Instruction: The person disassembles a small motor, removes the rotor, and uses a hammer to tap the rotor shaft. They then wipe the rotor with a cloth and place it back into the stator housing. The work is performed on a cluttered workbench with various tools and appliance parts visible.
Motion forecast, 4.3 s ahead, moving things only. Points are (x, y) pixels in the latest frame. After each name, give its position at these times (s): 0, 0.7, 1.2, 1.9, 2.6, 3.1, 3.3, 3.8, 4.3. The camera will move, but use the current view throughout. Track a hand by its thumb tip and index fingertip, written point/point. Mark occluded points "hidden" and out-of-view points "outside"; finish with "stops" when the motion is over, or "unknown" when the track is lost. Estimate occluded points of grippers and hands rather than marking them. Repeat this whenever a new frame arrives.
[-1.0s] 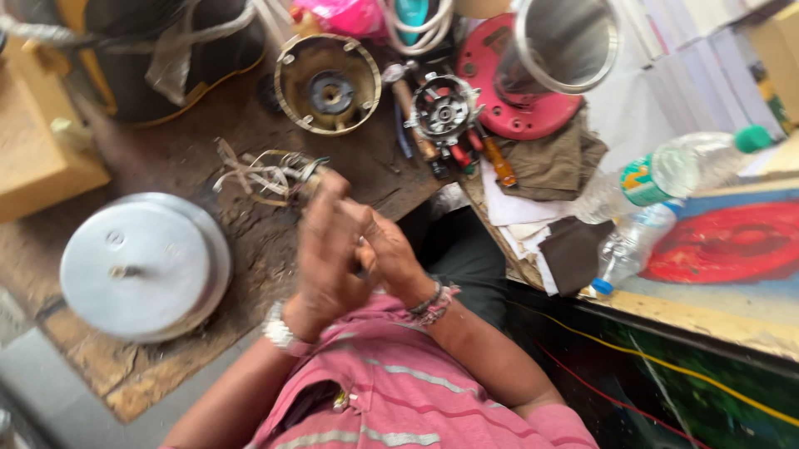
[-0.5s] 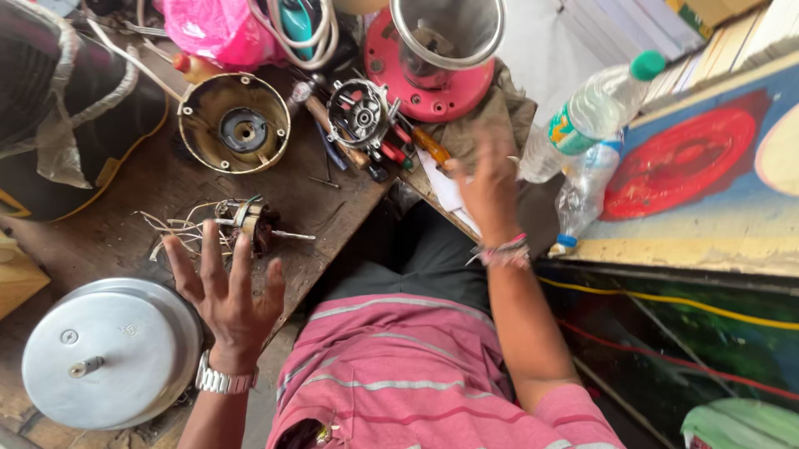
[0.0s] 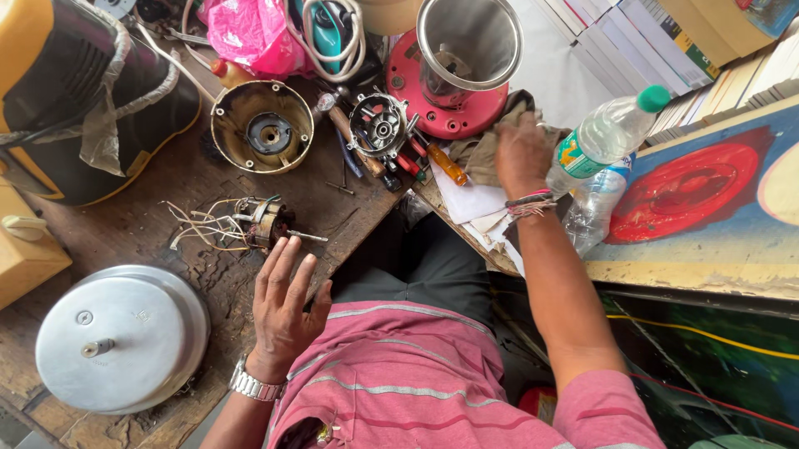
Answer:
khaki-brown wiping cloth: (489, 150) (312, 201) (232, 254) (248, 205) (291, 213) (299, 161) (238, 243) (395, 215) (517, 198)
left hand: (325, 280)/(311, 256) (297, 262)/(316, 186) (253, 244)/(247, 189) (269, 256)/(269, 217) (285, 242)/(309, 217) (236, 283)/(324, 229) (148, 233)/(228, 174) (370, 349)/(386, 299) (365, 303)/(360, 276)
right hand: (503, 132)/(499, 130) (295, 287)/(303, 220) (258, 285)/(248, 216) (286, 255)/(275, 194) (282, 205)/(282, 234) (304, 185)/(303, 139) (261, 309)/(244, 250) (414, 260)/(426, 221) (462, 259)/(452, 250)

